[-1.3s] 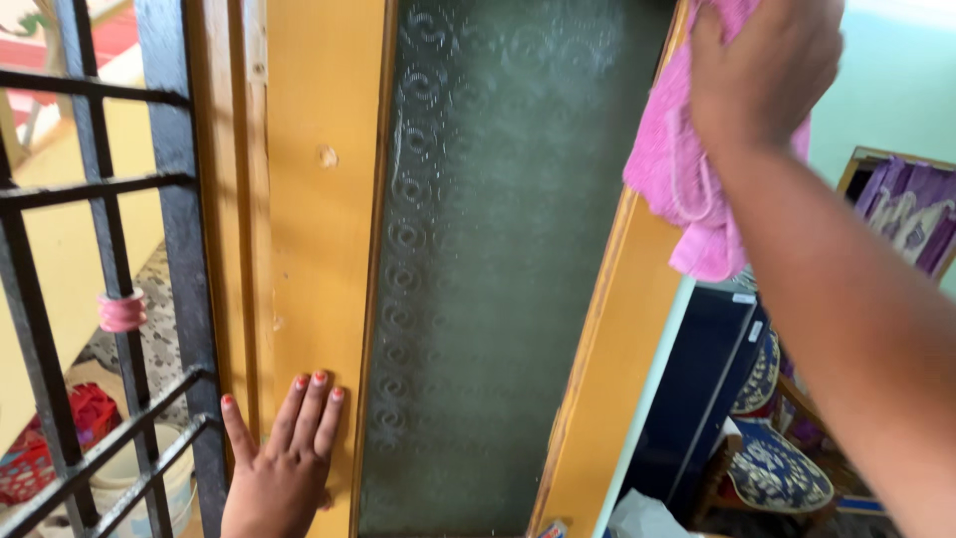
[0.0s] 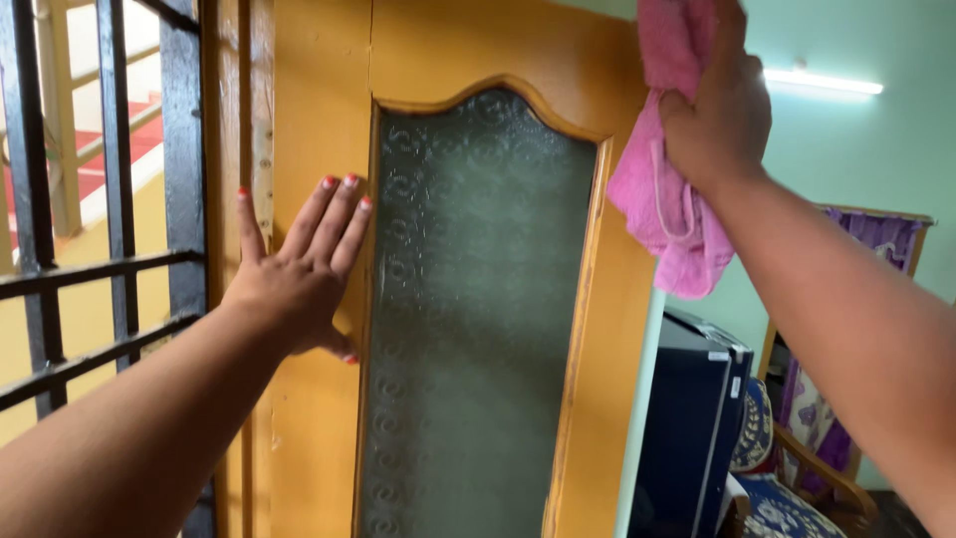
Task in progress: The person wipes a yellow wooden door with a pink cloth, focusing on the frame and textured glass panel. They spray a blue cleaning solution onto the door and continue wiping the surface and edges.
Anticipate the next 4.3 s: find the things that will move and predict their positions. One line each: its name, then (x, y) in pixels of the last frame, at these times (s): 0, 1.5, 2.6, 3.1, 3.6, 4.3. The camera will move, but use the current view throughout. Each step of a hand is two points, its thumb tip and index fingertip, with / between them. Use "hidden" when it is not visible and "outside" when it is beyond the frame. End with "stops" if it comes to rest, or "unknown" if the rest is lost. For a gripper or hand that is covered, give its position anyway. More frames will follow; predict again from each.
pink cloth: (668, 172) (374, 151) (452, 145) (537, 154) (635, 163) (637, 255)
left hand: (350, 369)/(361, 201) (354, 386)/(363, 222) (351, 390)/(363, 219) (349, 389)/(363, 217) (348, 392)/(363, 217) (342, 395)/(358, 227)
right hand: (667, 104)/(708, 23) (305, 133)/(267, 70) (400, 60)/(385, 5) (519, 72)/(508, 15) (630, 91)/(628, 31) (604, 200)/(584, 143)

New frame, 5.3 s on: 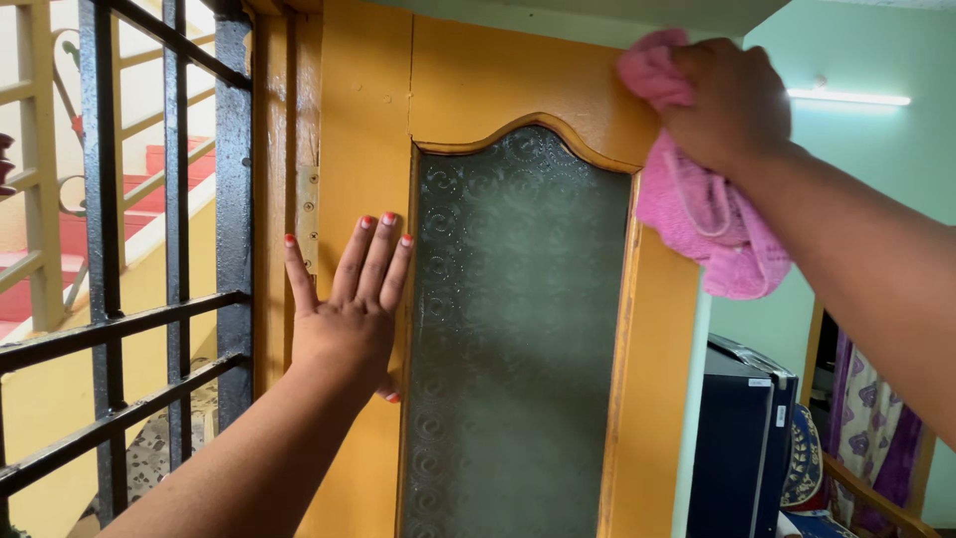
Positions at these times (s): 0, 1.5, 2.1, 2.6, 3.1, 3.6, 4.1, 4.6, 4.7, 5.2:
pink cloth: (702, 187) (644, 191) (694, 235) (725, 245) (763, 285) (735, 125) (730, 177) (757, 177) (750, 165) (713, 256)
left hand: (388, 407)/(402, 236) (388, 406)/(405, 236) (392, 402)/(409, 229) (500, 388)/(486, 236) (560, 421)/(568, 266) (561, 432)/(569, 278) (558, 419)/(569, 265) (553, 418)/(566, 265) stops
right hand: (669, 109)/(668, 58) (587, 146)/(534, 113) (657, 174)/(627, 128) (693, 187)/(666, 139) (716, 228)/(680, 178) (705, 71)/(675, 18) (707, 127)/(683, 76) (719, 122)/(726, 62) (720, 85)/(713, 19) (703, 186)/(679, 124)

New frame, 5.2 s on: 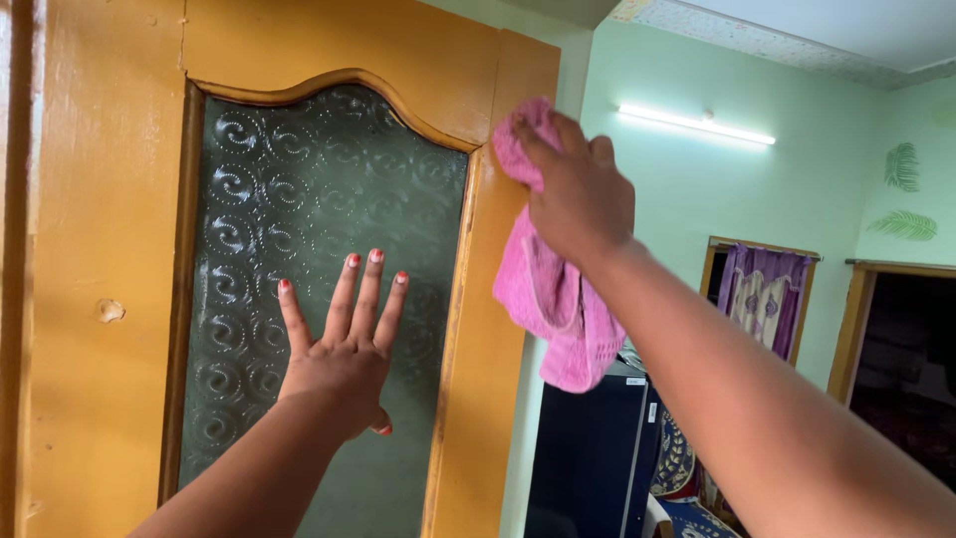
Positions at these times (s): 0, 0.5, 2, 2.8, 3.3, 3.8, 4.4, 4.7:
pink cloth: (550, 262) (602, 189) (620, 165) (545, 160) (545, 169) (548, 179) (540, 214) (537, 236)
left hand: (380, 437)/(397, 276) (382, 435)/(400, 275) (388, 435)/(402, 272) (395, 439)/(407, 278) (403, 432)/(410, 271) stops
right hand: (540, 192)/(515, 127) (575, 148)/(559, 73) (585, 121)/(588, 43) (523, 121)/(545, 66) (539, 149)/(526, 75) (548, 191)/(521, 116) (539, 236)/(512, 165) (538, 259)/(506, 191)

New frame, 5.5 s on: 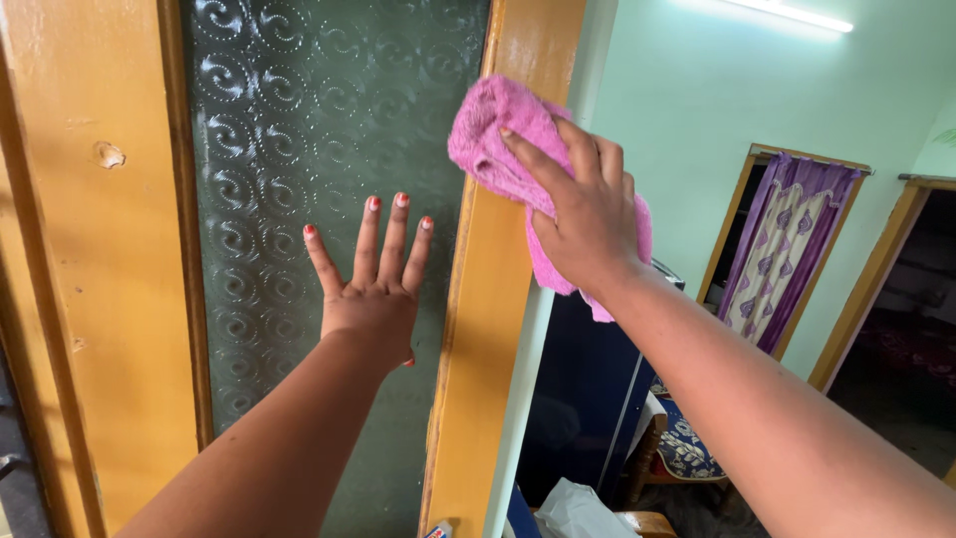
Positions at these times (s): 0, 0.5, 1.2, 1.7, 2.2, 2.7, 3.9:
pink cloth: (538, 182) (548, 243) (575, 31) (542, 93) (532, 163) (528, 235) (537, 244)
blue spray bottle: (439, 531) (439, 531) (439, 531) (439, 531) (439, 531) (439, 531) (477, 529)
left hand: (406, 364)/(425, 220) (403, 367)/(427, 223) (406, 373)/(424, 231) (408, 371)/(423, 226) (410, 366)/(419, 220) (417, 354)/(420, 219) outside/(487, 515)
right hand: (539, 210)/(507, 138) (547, 243)/(495, 211) (574, 11)/outside (552, 114)/(511, 44) (536, 193)/(494, 134) (523, 260)/(485, 213) (551, 273)/(500, 215)

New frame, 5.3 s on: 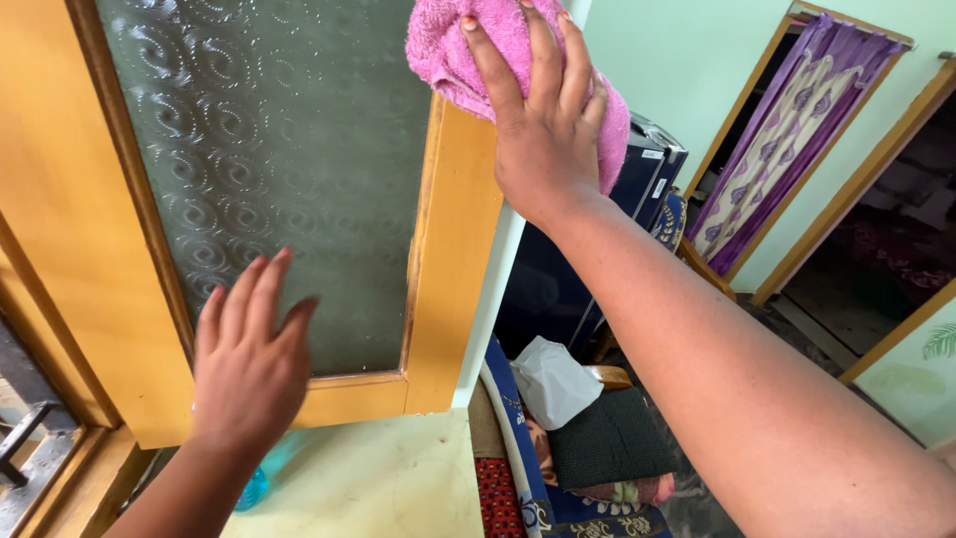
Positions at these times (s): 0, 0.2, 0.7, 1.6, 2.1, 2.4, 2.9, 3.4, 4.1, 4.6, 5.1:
pink cloth: (515, 72) (517, 75) (510, 75) (491, 196) (491, 225) (493, 228) (487, 257) (476, 310) (467, 432) (490, 171) (477, 213)
left hand: (295, 342)/(300, 300) (357, 324)/(363, 220) (323, 280)/(366, 210) (319, 274)/(370, 211) (331, 271)/(379, 208) (321, 272)/(376, 207) (330, 266)/(382, 195) (328, 260)/(380, 186) stops
right hand: (531, 129)/(469, 30) (530, 127)/(468, 29) (530, 128)/(463, 32) (490, 222)/(444, 167) (487, 245)/(448, 198) (486, 245)/(444, 198) (478, 273)/(442, 237) (460, 323)/(431, 298) (466, 439)/(442, 411) (504, 192)/(459, 135) (475, 235)/(446, 197)

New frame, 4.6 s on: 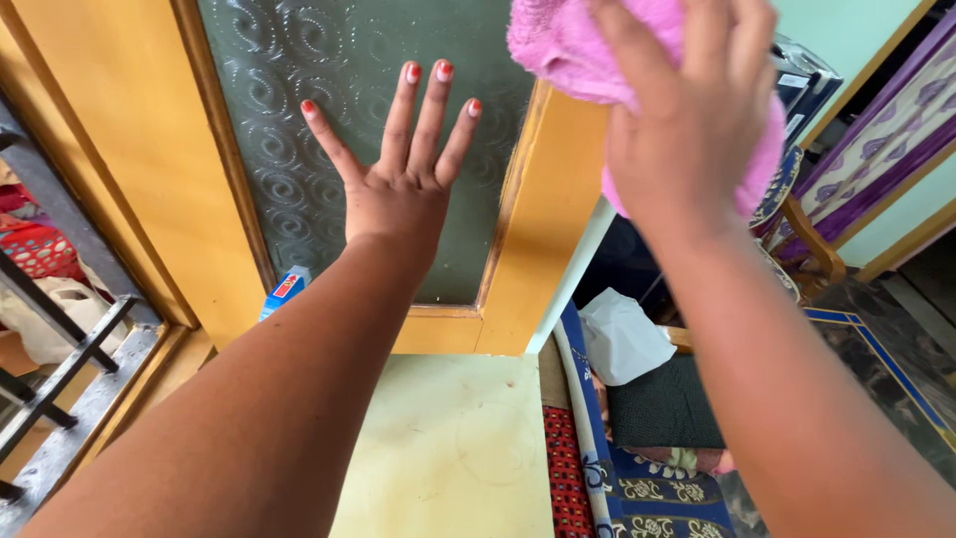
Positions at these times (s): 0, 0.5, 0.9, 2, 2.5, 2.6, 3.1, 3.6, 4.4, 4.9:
pink cloth: (635, 72) (598, 134) (573, 217) (529, 354) (524, 374) (533, 383) (560, 352) outside hidden outside
left hand: (397, 181)/(476, 98) (399, 180)/(474, 95) (400, 178)/(477, 94) (398, 178)/(482, 91) (394, 178)/(484, 89) (394, 178)/(483, 91) (373, 195)/(444, 116) outside outside outside
right hand: (644, 106)/(605, 12) (588, 164)/(562, 108) (550, 225)/(535, 187) (513, 366)/(492, 334) (512, 388)/(486, 355) (516, 393)/(488, 361) (561, 332)/(563, 264) unknown

